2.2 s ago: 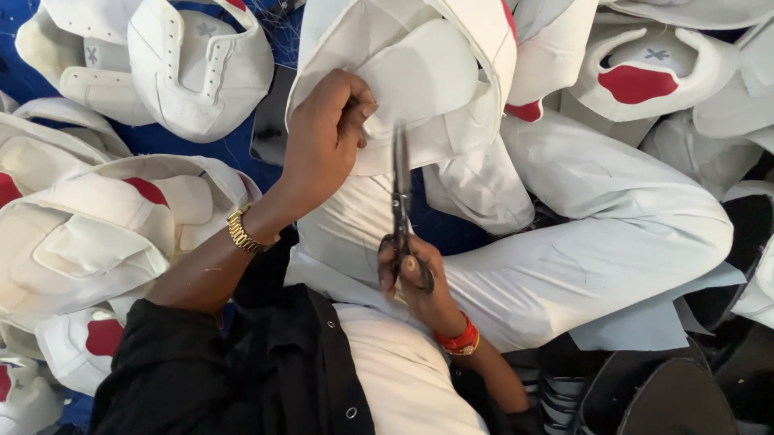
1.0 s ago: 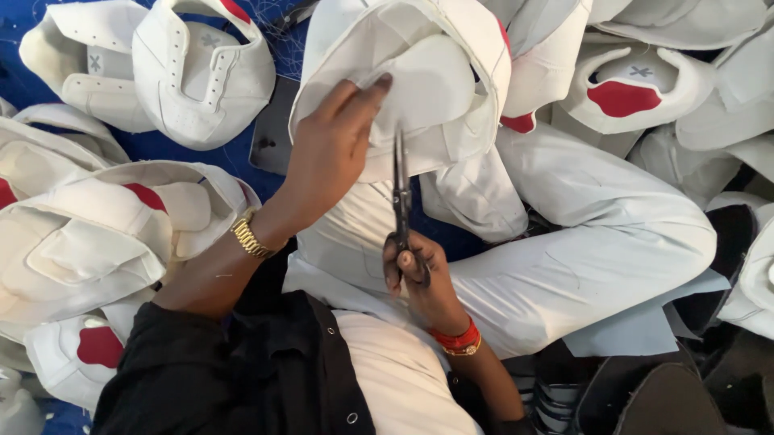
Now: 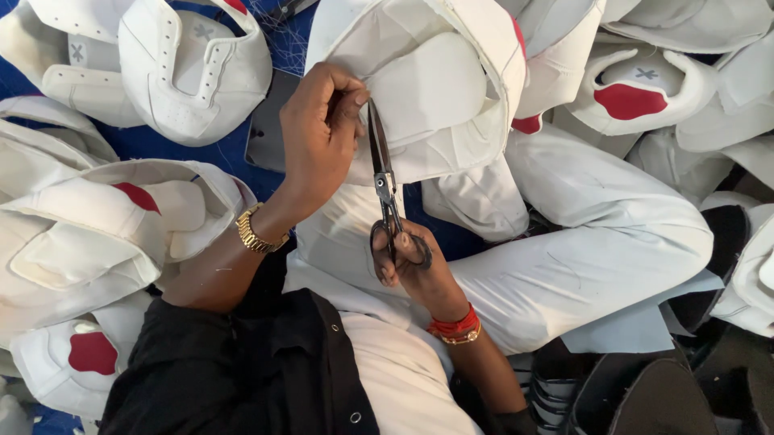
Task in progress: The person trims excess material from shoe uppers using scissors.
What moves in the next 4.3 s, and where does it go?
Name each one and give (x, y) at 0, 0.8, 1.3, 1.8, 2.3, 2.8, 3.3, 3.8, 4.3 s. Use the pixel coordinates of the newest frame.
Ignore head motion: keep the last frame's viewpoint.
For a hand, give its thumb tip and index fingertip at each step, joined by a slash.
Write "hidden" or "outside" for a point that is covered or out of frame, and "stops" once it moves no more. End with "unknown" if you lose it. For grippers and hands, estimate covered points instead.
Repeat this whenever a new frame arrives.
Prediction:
black-handled scissors: (386, 193) (377, 190) outside (725, 225) (550, 186) (529, 167) (524, 162) (528, 172) (531, 163)
white shoe upper with red heel patch: (417, 82) (419, 90) (711, 124) (630, 145) (587, 2) outside outside outside outside
left hand: (364, 89)/(355, 95) (357, 93)/(332, 48) (602, 112)/(597, 78) (568, 126)/(585, 126) (509, 14)/(585, 10) outside/(515, 9) outside/(521, 1) outside (570, 49)/outside
right hand: (405, 235)/(379, 246) (374, 240)/(372, 246) (662, 243)/(697, 221) (623, 219)/(639, 215) (508, 222)/(556, 208) (490, 206)/(534, 203) (495, 198)/(522, 199) (494, 210)/(543, 215) (515, 199)/(543, 201)

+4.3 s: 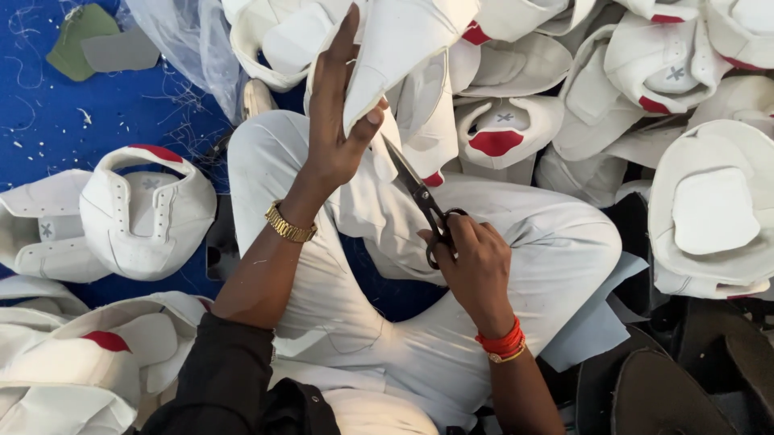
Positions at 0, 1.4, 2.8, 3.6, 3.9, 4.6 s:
black-handled scissors: (423, 199) (547, 180) (564, 164) (519, 162) (518, 168) (470, 185)
white shoe upper with red heel patch: (399, 54) (370, 56) hidden hidden hidden hidden
left hand: (378, 116)/(345, 26) (332, 103)/(354, 67) outside (500, 145)/(517, 118) (494, 141)/(514, 116) (440, 121)/(453, 96)
right hand: (424, 233)/(446, 226) (502, 210)/(491, 217) (520, 195)/(502, 193) (480, 206)/(468, 198) (478, 209)/(467, 202) (449, 232)/(463, 235)

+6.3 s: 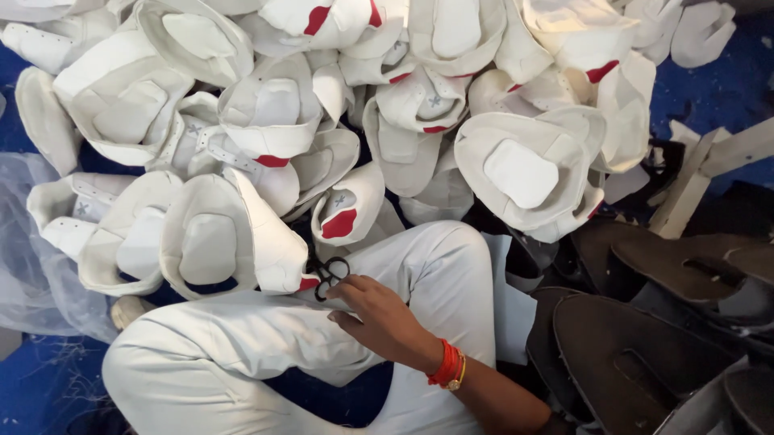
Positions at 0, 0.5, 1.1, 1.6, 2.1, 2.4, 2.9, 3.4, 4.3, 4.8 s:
smartphone: hidden hidden (229, 287) (367, 246) (367, 247) (427, 215) (532, 208) (527, 198) hidden hidden
right hand: (332, 320)/(330, 296) (332, 319)/(330, 298) (361, 304)/(328, 263) (409, 243)/(347, 243) (404, 239)/(345, 239) (464, 219)/(408, 203) (573, 220)/(517, 187) (583, 215)/(521, 178) outside (331, 253)/(340, 250)

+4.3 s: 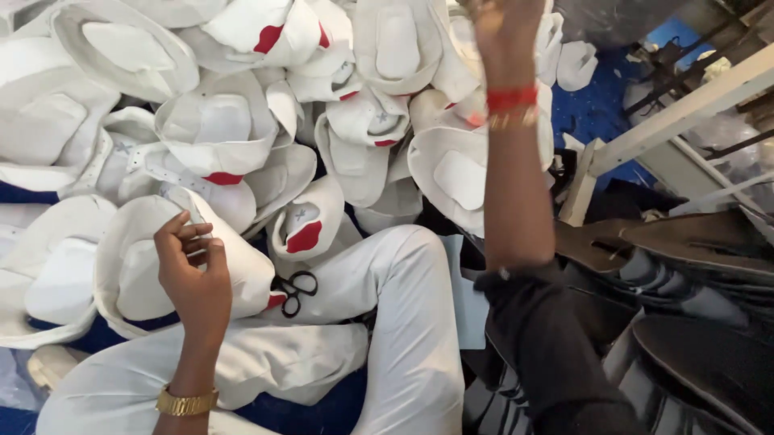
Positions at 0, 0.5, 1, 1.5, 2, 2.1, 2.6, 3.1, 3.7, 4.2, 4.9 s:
black-handled scissors: (285, 285) (285, 285) (276, 281) (302, 275) (345, 227) (328, 218) (257, 317) (229, 348) (224, 402) (217, 393) (196, 401)
white shoe upper with red heel patch: (239, 260) (239, 251) (236, 252) (237, 264) (145, 218) (97, 247) (123, 399) (109, 409) (116, 399) (107, 402) (116, 394)
left hand: (217, 238)/(190, 210) (250, 242)/(201, 210) (238, 240)/(191, 211) (230, 242)/(215, 238) (133, 254)/(131, 246) (72, 291)/(64, 274) outside/(168, 411) outside outside outside outside
right hand: outside (310, 260)/(319, 256) (290, 304)/(292, 298) (325, 293)/(313, 271) (361, 265)/(325, 225) (350, 272)/(317, 228) (290, 336)/(254, 303) (272, 362)/(221, 348) (276, 399)/(224, 402) (270, 394)/(220, 397) (255, 393)/(195, 403)

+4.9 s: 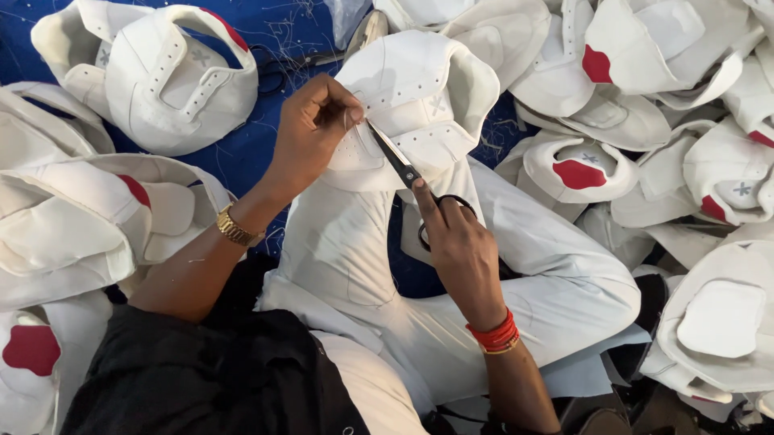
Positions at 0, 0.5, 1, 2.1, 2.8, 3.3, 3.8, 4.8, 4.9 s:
black-handled scissors: (410, 175) (438, 167) (514, 173) (427, 198) (438, 191) (421, 180) (406, 196) (409, 192) (417, 194)
white shoe upper with red heel patch: (405, 109) (399, 113) (408, 102) (417, 116) (410, 117) (415, 121) (414, 144) (417, 147) (423, 145)
left hand: (358, 110)/(352, 108) (339, 120)/(317, 101) (365, 184)/(379, 175) (378, 135)/(380, 131) (392, 117)/(379, 105) (387, 107)/(375, 112) (369, 119)/(368, 119) (372, 125)/(370, 118) (338, 90)/(342, 101)
right hand: (434, 222)/(422, 177) (451, 213)/(454, 172) (493, 206)/(535, 182) (438, 241)/(441, 202) (443, 235)/(448, 198) (433, 223)/(433, 187) (418, 240)/(420, 200) (422, 235)/(423, 198) (427, 236)/(430, 198)

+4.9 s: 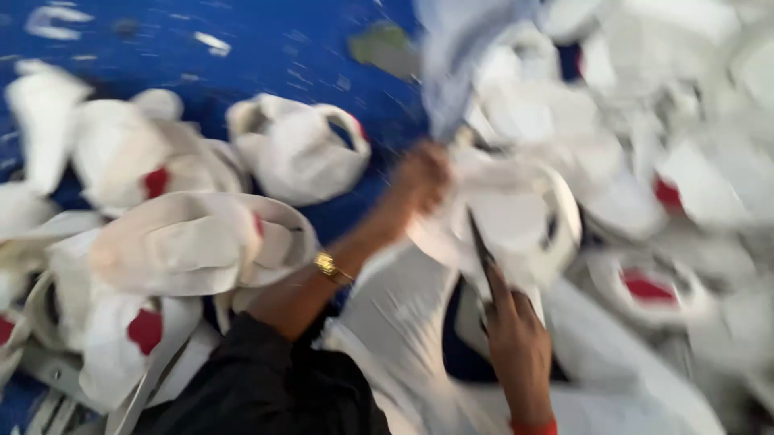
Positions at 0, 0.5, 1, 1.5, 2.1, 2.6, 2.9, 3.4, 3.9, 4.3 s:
black-handled scissors: (487, 263) (522, 269) (773, 348) outside (625, 246) (625, 237) (615, 232) (634, 253) (650, 266) (666, 281)
white shoe upper with red heel patch: (498, 220) (519, 206) (721, 211) (673, 253) (646, 156) (661, 168) (663, 176) (670, 157) (692, 250) (667, 241)
left hand: (436, 169)/(437, 177) (506, 171)/(513, 145) (666, 159)/(645, 159) (636, 197)/(659, 220) (607, 166)/(638, 163) (600, 186)/(650, 171) (595, 193)/(650, 174) (596, 188)/(644, 170) (581, 281)/(639, 227) (581, 264)/(629, 212)
right hand: (492, 305)/(499, 268) (534, 318)/(538, 275) (670, 317)/(746, 327) (693, 299)/(743, 296) (594, 277)/(654, 256) (593, 271)/(647, 246) (591, 266)/(636, 240) (601, 269)/(633, 243) (621, 262)/(665, 266) (628, 262)/(665, 273)

